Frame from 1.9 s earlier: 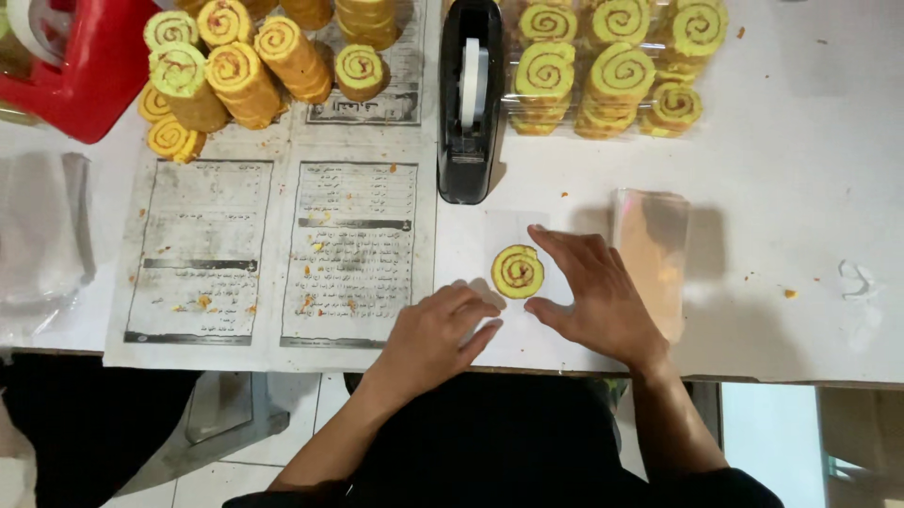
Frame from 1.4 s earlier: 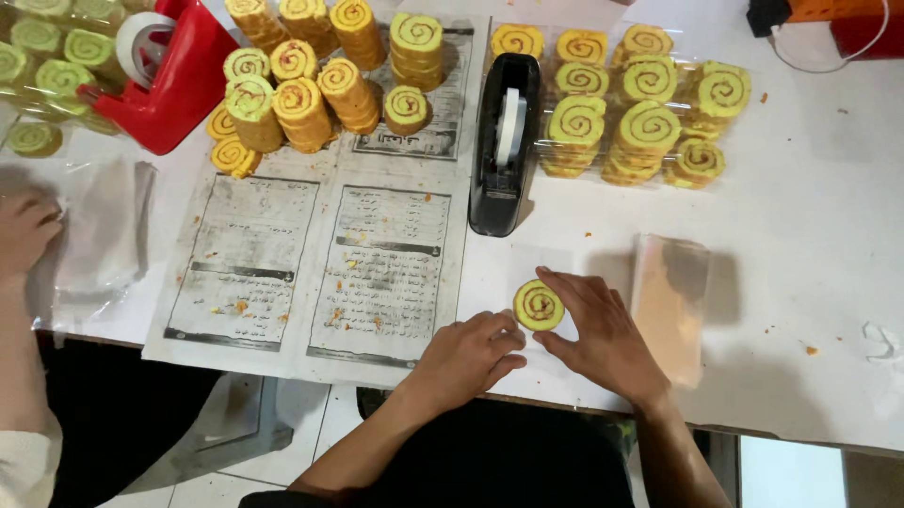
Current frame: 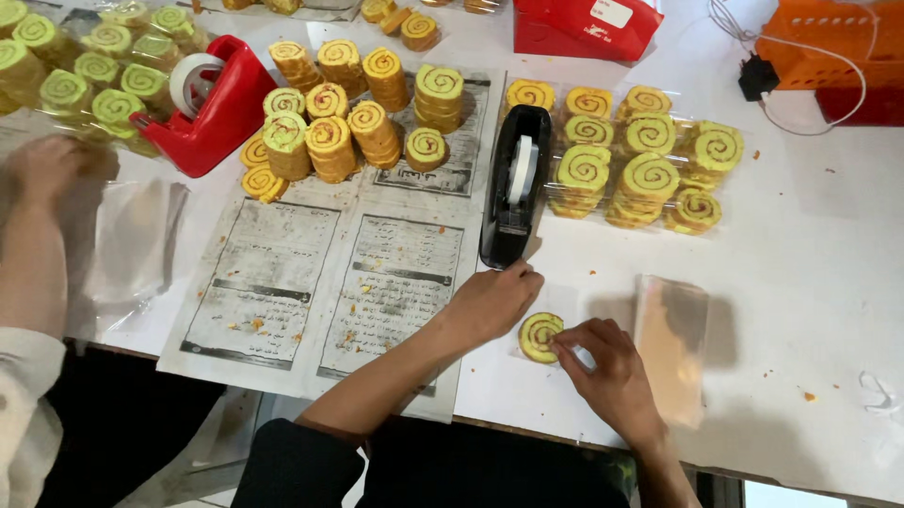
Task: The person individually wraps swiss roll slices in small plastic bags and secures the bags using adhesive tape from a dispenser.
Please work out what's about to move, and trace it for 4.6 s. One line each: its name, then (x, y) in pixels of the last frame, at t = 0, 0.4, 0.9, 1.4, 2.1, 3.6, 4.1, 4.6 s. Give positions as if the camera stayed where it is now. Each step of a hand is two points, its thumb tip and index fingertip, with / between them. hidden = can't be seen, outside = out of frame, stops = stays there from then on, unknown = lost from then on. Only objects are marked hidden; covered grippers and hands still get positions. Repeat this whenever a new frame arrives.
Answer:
left hand: (533, 291)/(524, 295) (526, 293)/(525, 294) (529, 294)/(528, 294) (533, 302)/(537, 296) (535, 300)/(539, 293) (541, 316)/(538, 315) (527, 318)/(528, 319) (526, 322)/(535, 317)
right hand: (557, 348)/(562, 345) (557, 346)/(560, 342) (556, 344)/(561, 340) (557, 338)/(562, 336) (560, 331)/(564, 331) (527, 363)/(534, 334) (540, 361)/(542, 342) (537, 367)/(543, 342)

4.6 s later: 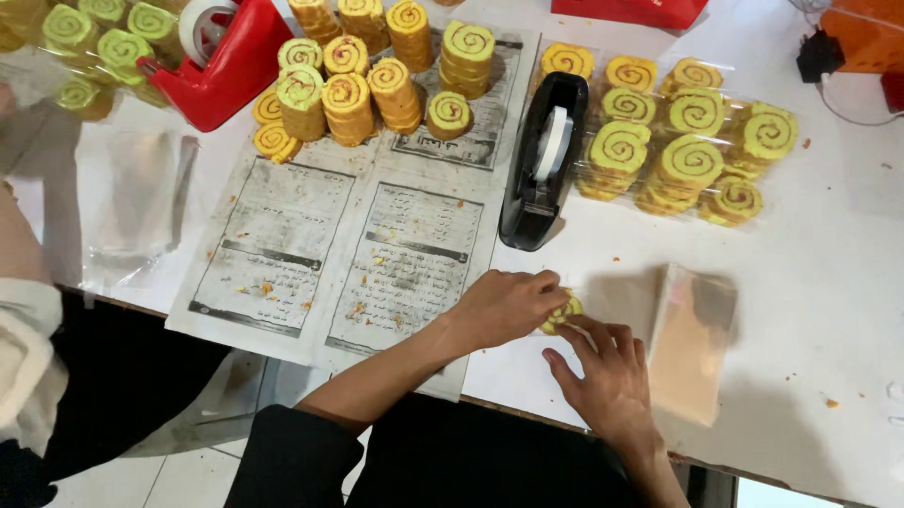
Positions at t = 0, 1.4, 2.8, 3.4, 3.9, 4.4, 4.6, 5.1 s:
piece of clear tape: hidden hidden hidden (544, 186) (541, 224) (551, 224) (576, 251) (568, 319)
left hand: (543, 306)/(553, 301) (560, 325)/(553, 311) (545, 335)/(553, 315) (545, 334)/(551, 315) (542, 335)/(547, 318) (541, 329)/(549, 311) (542, 334)/(552, 316) (546, 336)/(549, 323)
right hand: (551, 352)/(560, 327) (569, 335)/(568, 321) (591, 267)/(586, 236) (552, 192)/(543, 199) (543, 222)/(567, 225) (555, 216)/(555, 228) (579, 251)/(577, 251) (577, 318)/(577, 325)

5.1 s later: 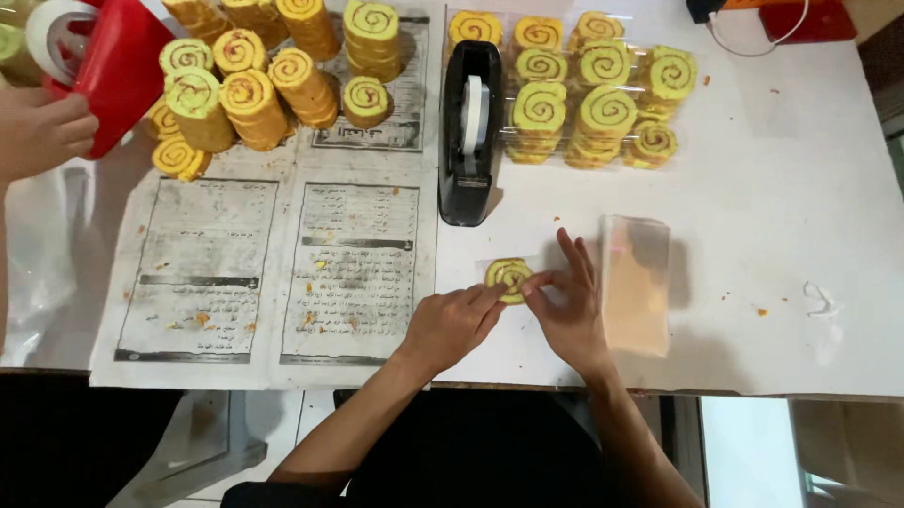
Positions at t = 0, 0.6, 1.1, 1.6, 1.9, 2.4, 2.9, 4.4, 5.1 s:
left hand: (500, 306)/(501, 293) (503, 305)/(504, 293) (501, 305)/(502, 292) (500, 304)/(501, 288) (500, 305)/(501, 288) (498, 306)/(503, 293) (504, 309)/(508, 288) (500, 308)/(513, 303) (499, 298)/(489, 260)
right hand: (526, 283)/(528, 289) (513, 290)/(522, 289) (510, 291)/(525, 287) (510, 292)/(516, 286) (518, 288)/(511, 283) (519, 284)/(514, 282) (518, 316)/(516, 257) (521, 323)/(515, 284) (524, 313)/(526, 263)

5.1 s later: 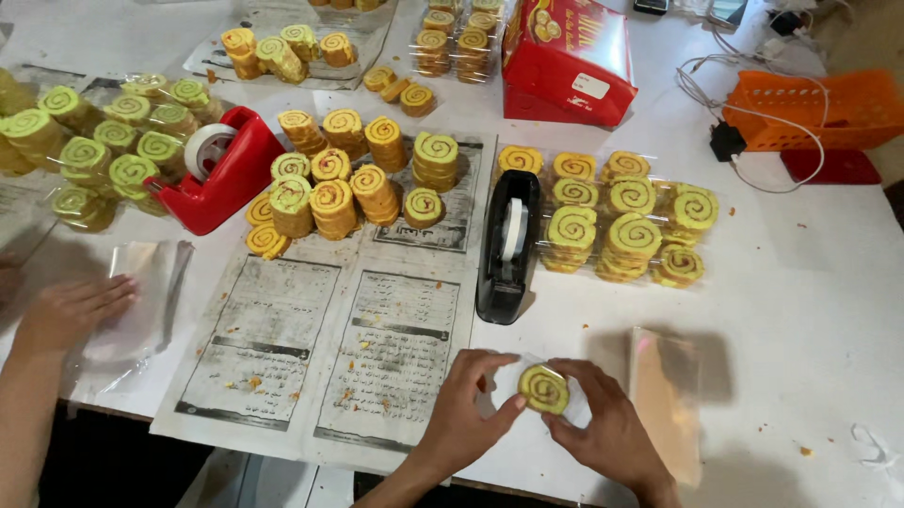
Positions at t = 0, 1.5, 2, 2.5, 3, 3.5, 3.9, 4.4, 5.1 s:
yellow-green swiss roll slice: (544, 388) (534, 380) (542, 374) (579, 374) (687, 316) (693, 253) stops
small clear plastic bag: (544, 387) (531, 376) (541, 371) (579, 369) (687, 316) (693, 253) stops
left hand: (523, 399)/(516, 360) (546, 413)/(526, 340) (547, 401)/(521, 325) (565, 389)/(552, 338) (592, 409)/(595, 396) (589, 427)/(599, 411) (591, 426)/(603, 421) (619, 447)/(620, 432) (547, 443)/(560, 426)
right hand: (547, 416)/(552, 367) (540, 382)/(543, 358) (567, 374)/(570, 347) (612, 388)/(615, 353) (705, 328)/(711, 310) (705, 258)/(719, 245) (721, 252)/(745, 240) (646, 480)/(648, 459) (687, 432)/(689, 434)

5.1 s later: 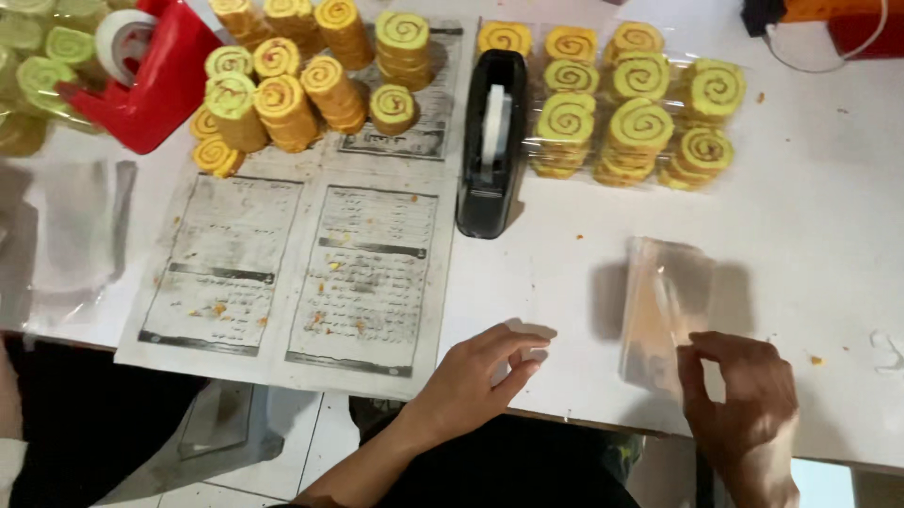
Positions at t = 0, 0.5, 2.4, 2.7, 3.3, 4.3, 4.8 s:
small clear plastic bag: (672, 313) (494, 323) (528, 318) stops
yellow-green swiss roll slice: (393, 104) (393, 104) (397, 106) (395, 109) (410, 237) (538, 311) (531, 320)
left hand: (533, 363)/(548, 346) (448, 363)/(452, 355) (412, 126)/(377, 81) (411, 128)/(380, 87) (432, 257)/(394, 208) (520, 361)/(504, 310) (515, 367)/(501, 313)
right hand: (689, 348)/(692, 350) (494, 362)/(509, 358) (549, 343)/(540, 315) (541, 338)/(536, 312) (517, 336)/(517, 320) (548, 353)/(540, 285) (524, 344)/(520, 285)

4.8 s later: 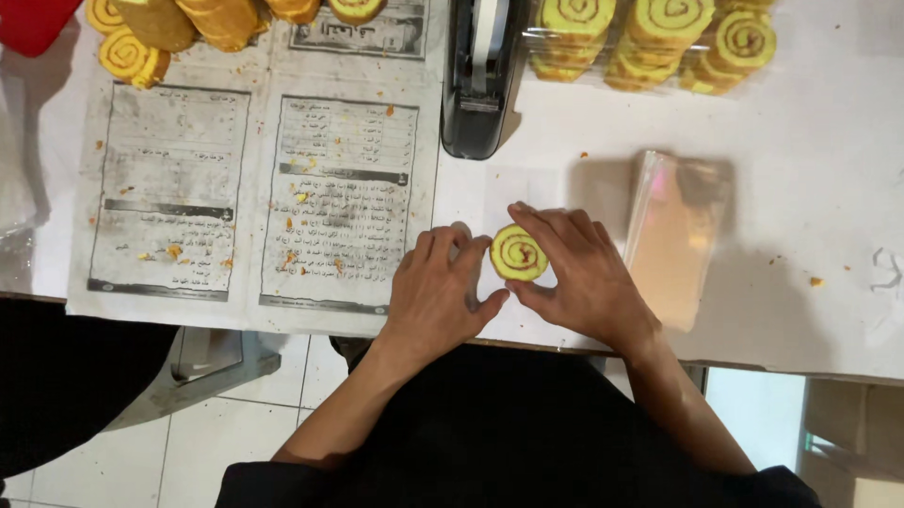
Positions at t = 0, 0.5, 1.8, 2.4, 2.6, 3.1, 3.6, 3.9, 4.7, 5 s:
yellow-green swiss roll slice: (520, 253) (519, 245) (523, 243) (523, 241) (524, 237) stops
left hand: (502, 300)/(486, 243) (500, 300)/(482, 251) (499, 213)/(501, 202) (499, 204)/(502, 189) (510, 209)/(513, 196) (524, 229)/(525, 199) (521, 232)/(525, 211) (518, 228)/(517, 211) (516, 255)/(504, 238) (516, 252)/(505, 238)
right hand: (512, 277)/(509, 214) (509, 266)/(512, 208) (544, 263)/(543, 255) (543, 234)/(551, 235) (537, 234)/(549, 235) (541, 227)/(579, 192) (541, 229)/(541, 206) (538, 228)/(537, 226) (533, 247)/(533, 237) (528, 263)/(529, 237)

